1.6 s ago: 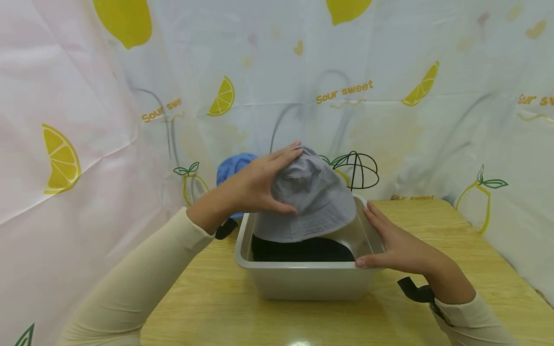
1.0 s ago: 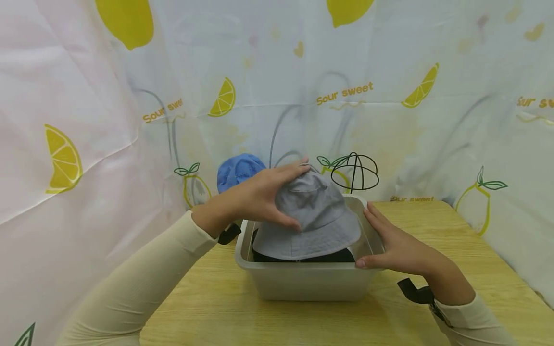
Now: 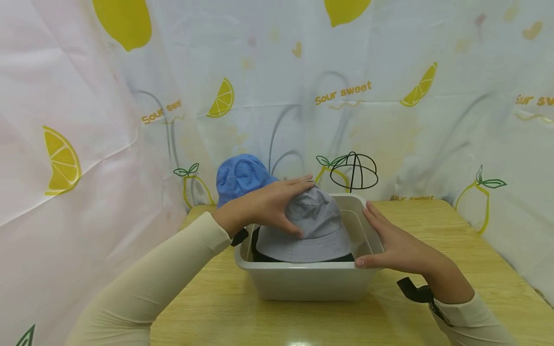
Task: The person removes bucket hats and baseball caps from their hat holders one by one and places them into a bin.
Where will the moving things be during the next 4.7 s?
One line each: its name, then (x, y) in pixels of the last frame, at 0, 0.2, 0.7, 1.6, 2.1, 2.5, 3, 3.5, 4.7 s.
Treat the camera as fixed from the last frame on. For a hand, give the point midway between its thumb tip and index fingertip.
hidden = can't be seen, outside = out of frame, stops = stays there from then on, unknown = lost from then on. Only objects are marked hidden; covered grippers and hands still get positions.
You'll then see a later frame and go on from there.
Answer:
gray bucket hat: (308, 226) (308, 226) (314, 231) (319, 239) (321, 241) (321, 241) (318, 243) stops
left hand: (306, 210) (306, 209) (311, 217) (319, 233) (320, 240) (320, 241) (319, 245) (317, 248) (321, 245)

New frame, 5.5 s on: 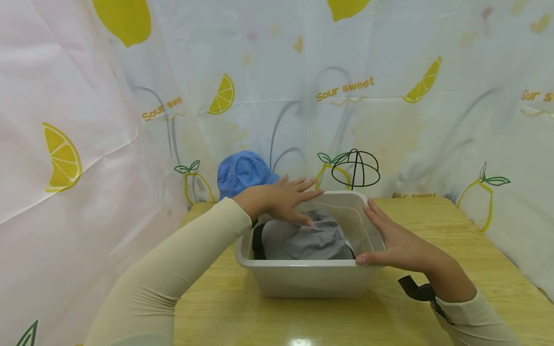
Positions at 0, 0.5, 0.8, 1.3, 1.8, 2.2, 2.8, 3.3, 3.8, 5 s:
left hand: (315, 207) (296, 185) (288, 178) (267, 165) (255, 158) (253, 161) (250, 163) (245, 162) unknown

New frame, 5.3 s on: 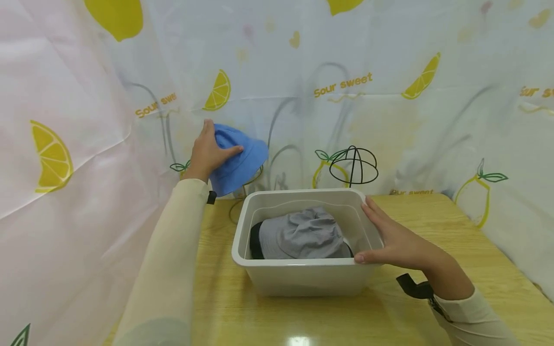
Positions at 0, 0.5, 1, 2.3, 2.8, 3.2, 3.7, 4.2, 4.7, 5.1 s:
blue bucket hat: (236, 160) (236, 155) (238, 155) (258, 144) (265, 139) (274, 144) (284, 151) (293, 161) (299, 169) (299, 183)
left hand: (220, 132) (219, 128) (223, 128) (255, 115) (258, 108) (267, 111) (276, 118) (284, 127) (287, 134) (292, 149)

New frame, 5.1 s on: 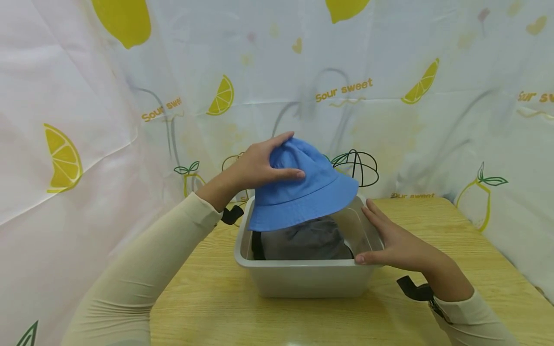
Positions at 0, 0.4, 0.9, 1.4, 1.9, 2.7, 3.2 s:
blue bucket hat: (300, 185) (300, 199) (299, 216) (302, 223) (306, 229) (313, 238) (314, 240)
left hand: (294, 152) (302, 169) (309, 190) (306, 202) (316, 224) (322, 248) (321, 251)

